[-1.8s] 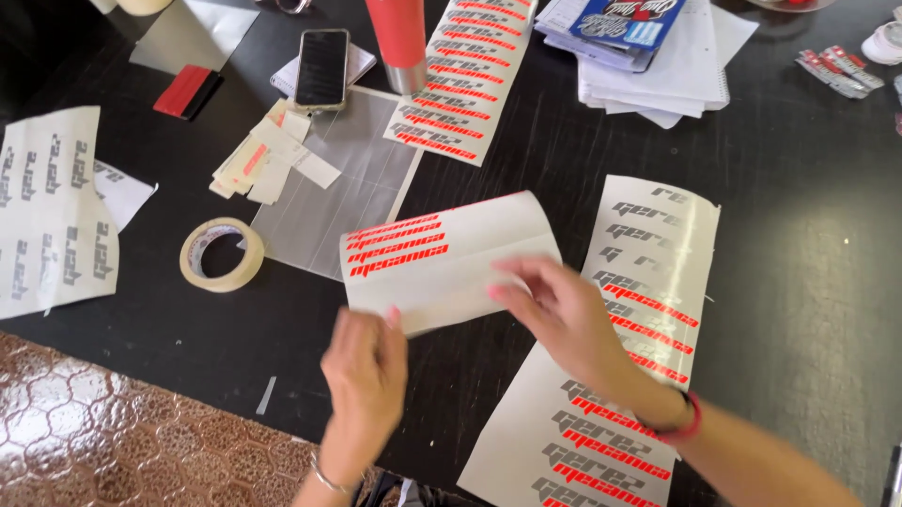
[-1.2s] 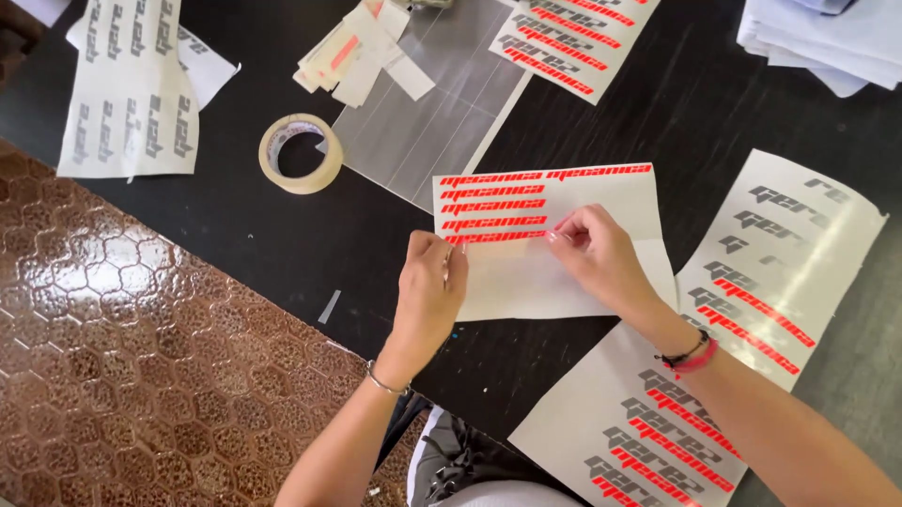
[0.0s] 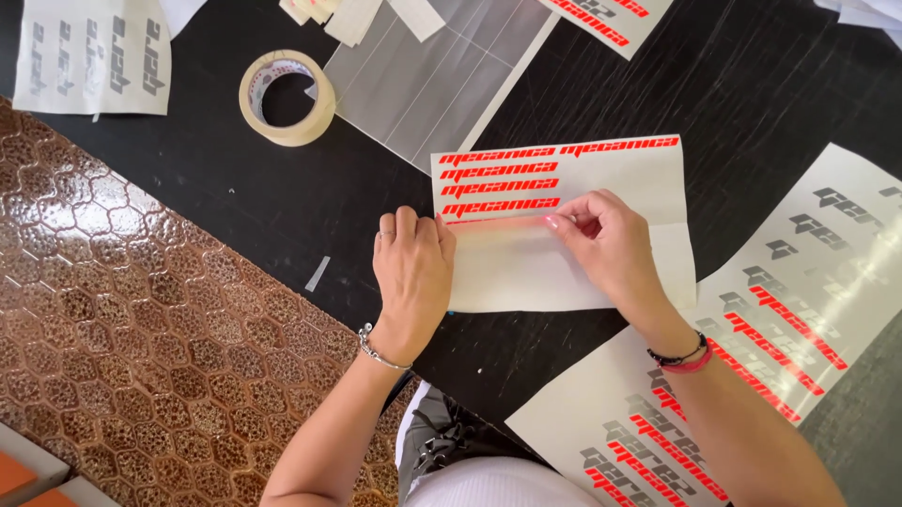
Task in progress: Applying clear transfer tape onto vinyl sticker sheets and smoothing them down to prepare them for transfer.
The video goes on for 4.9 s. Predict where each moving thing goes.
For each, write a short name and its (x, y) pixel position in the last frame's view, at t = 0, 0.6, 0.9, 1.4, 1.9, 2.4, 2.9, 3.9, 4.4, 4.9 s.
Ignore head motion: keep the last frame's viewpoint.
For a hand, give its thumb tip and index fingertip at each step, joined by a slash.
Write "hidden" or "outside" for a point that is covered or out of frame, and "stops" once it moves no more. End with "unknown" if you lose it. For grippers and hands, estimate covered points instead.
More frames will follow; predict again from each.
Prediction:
clear transfer tape strip: (500, 227) (503, 224) (503, 224) (504, 224) (504, 224) (524, 221) (560, 217) (485, 226) (461, 229) (495, 227)
left hand: (435, 225)/(430, 245) (435, 219)/(430, 239) (436, 217)/(429, 237) (439, 216)/(432, 236) (440, 218)/(431, 235) (489, 230)/(504, 221) (535, 228)/(538, 225) (409, 249)/(435, 232) stops
right hand: (551, 219)/(560, 217) (551, 217)/(574, 207) (551, 216)/(575, 207) (557, 214)/(574, 208) (562, 219)/(575, 211) (570, 214)/(578, 205) (574, 216)/(574, 208) (505, 240)/(487, 223) (455, 258)/(472, 246) (547, 248)/(538, 222)

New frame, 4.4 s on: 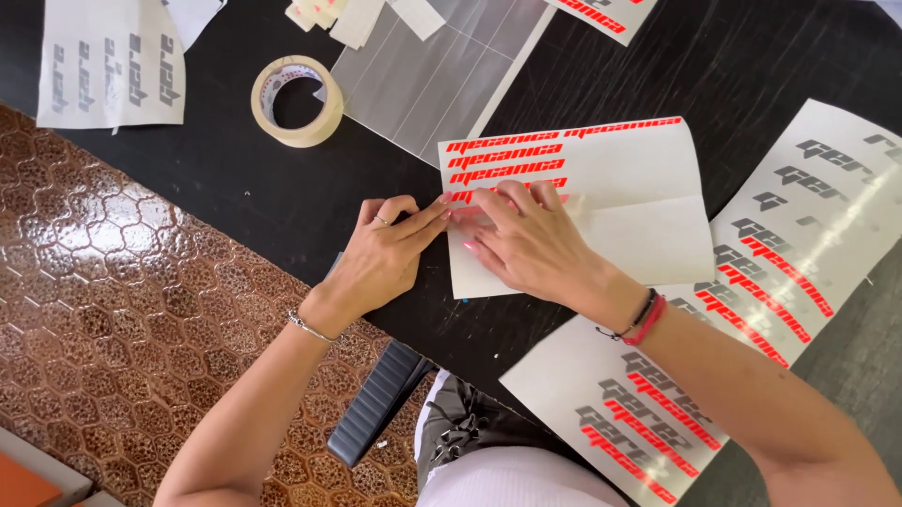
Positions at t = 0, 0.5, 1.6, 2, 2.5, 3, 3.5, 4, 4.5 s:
clear transfer tape strip: (472, 215) (505, 212) (474, 213) (463, 213) (514, 210) (503, 211) (491, 212) (516, 207) (465, 219)
left hand: (419, 234)/(449, 214) (420, 238)/(445, 215) (420, 235)/(448, 215) (424, 233)/(446, 215) (421, 234)/(444, 217) (419, 242)/(452, 216) (425, 233)/(449, 214) (427, 236)/(447, 212) (425, 207)/(435, 186)
right hand: (468, 243)/(484, 232) (557, 230)/(546, 206) (483, 212)/(504, 226) (458, 213)/(478, 229) (577, 200)/(594, 219) (517, 214)/(535, 226) (498, 214)/(519, 229) (567, 203)/(594, 220) (460, 217)/(487, 233)

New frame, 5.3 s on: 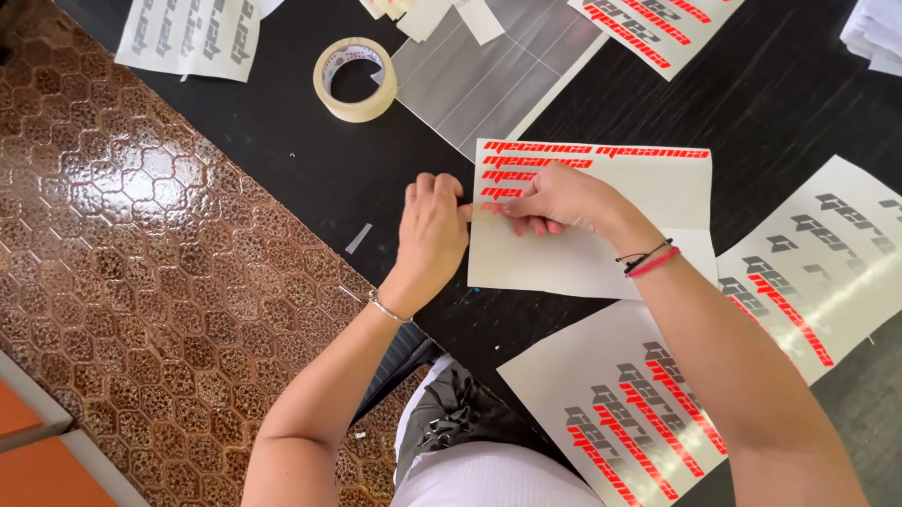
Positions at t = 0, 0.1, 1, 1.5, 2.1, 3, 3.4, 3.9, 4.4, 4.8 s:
clear transfer tape strip: (490, 211) (492, 211) (491, 211) (490, 212) (483, 210) (512, 212) (531, 211) (543, 210) (567, 209) (640, 241)
white sheet of red 'mecanica' decals: (585, 232) (586, 232) (588, 230) (589, 229) (586, 226) (596, 228) (594, 228) (603, 226) (604, 228) (651, 226)
long sheet of 'gerez mecanica' decals: (719, 324) (719, 324) (719, 324) (719, 324) (719, 324) (719, 324) (719, 324) (719, 324) (719, 324) (730, 342)
left hand: (463, 212)/(455, 200) (461, 215)/(458, 204) (473, 225)/(473, 217) (475, 219)/(465, 219) (471, 214)/(467, 220) (476, 206)/(476, 220) (477, 206)/(478, 221) (478, 202)/(476, 221) (511, 206)/(506, 208) (585, 195)/(581, 196)
right hand: (500, 213)/(513, 232) (500, 214)/(516, 234) (496, 215)/(512, 234) (499, 216)/(514, 235) (492, 212)/(513, 233) (525, 217)/(550, 238) (557, 217)/(582, 237) (595, 218)/(620, 242) (617, 225)/(625, 244) (617, 407)/(642, 352)

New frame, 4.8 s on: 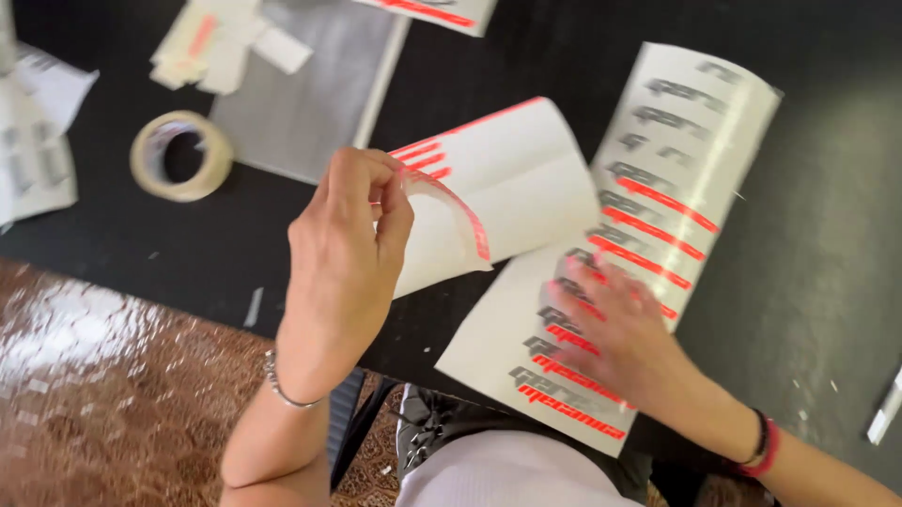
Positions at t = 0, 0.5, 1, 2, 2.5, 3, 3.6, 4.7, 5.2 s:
clear transfer tape strip: (457, 211) (696, 260) (771, 191) (733, 194) (754, 130) (799, 154) (767, 109) (697, 134) (696, 135)
left hand: (390, 190)/(380, 195) (709, 174)/(696, 183) (749, 134)/(707, 154) (648, 182)/(650, 186) (697, 140)/(660, 103) (731, 179)/(689, 129) (678, 96)/(667, 108) (631, 122)/(623, 129) (633, 119)/(627, 124)
right hand: (554, 350)/(553, 291) (732, 300)/(691, 220) (800, 233)/(811, 224) (811, 193)/(830, 191) (839, 120)/(845, 118) outside (870, 107)/(879, 109) (765, 140)/(761, 127) (763, 148)/(759, 134)

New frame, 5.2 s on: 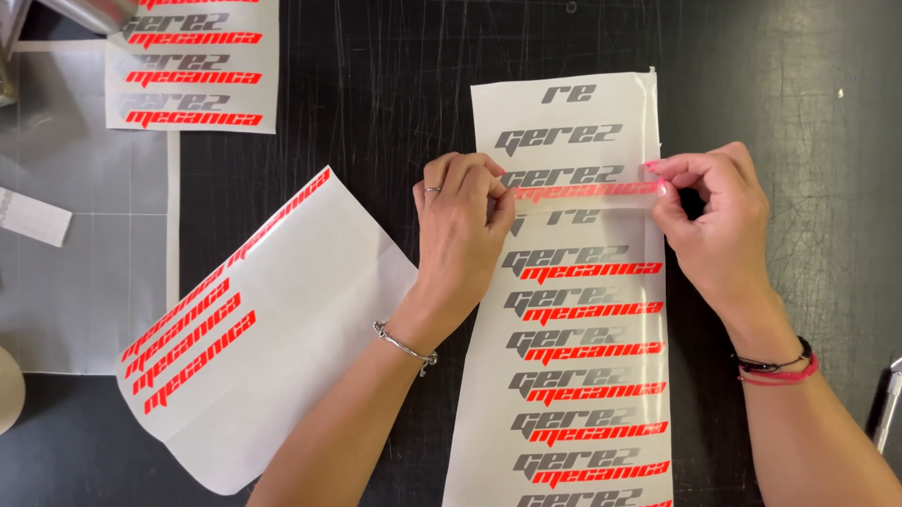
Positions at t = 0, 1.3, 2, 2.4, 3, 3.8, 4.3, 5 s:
left hand: (500, 193)/(491, 209) (495, 189)/(487, 205) (498, 189)/(486, 204) (496, 188)/(484, 204) (498, 191)/(487, 203) (499, 192)/(487, 209) (499, 191)/(487, 207) (470, 204)/(499, 198)

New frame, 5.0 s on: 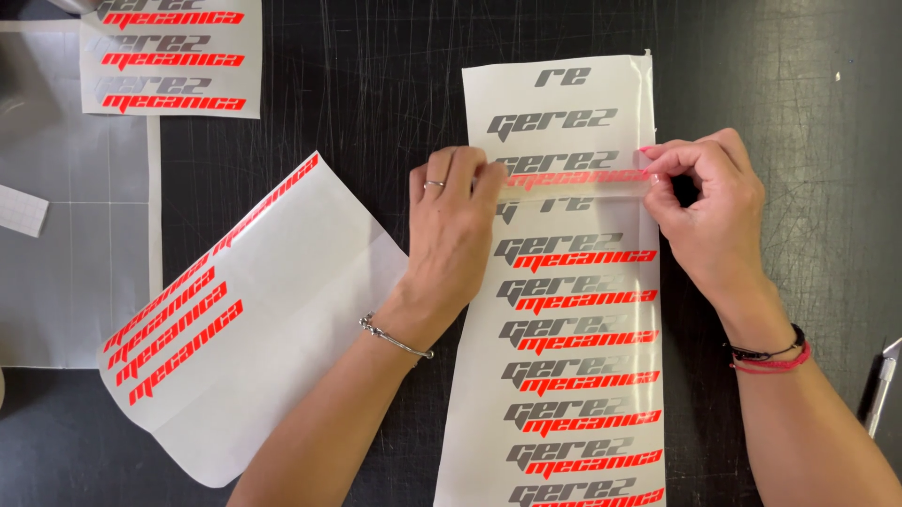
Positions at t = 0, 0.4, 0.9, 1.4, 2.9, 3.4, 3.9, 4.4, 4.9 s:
clear transfer tape strip: (575, 184) (576, 183) (574, 183) (574, 184) (621, 183) stops
left hand: (461, 192)/(490, 185) (498, 190)/(530, 161) (490, 181)/(488, 181) (474, 202)/(493, 172) (628, 244)/(611, 161) (623, 248)/(607, 168) (619, 247)/(617, 171) (619, 249)/(607, 165) (620, 246)/(618, 173)
right hand: (664, 178)/(656, 171) (663, 177)/(657, 170) (663, 178)/(657, 172) (665, 177)/(658, 171) (664, 179)/(658, 172) (660, 167)/(676, 163) (660, 171)/(670, 167) stops

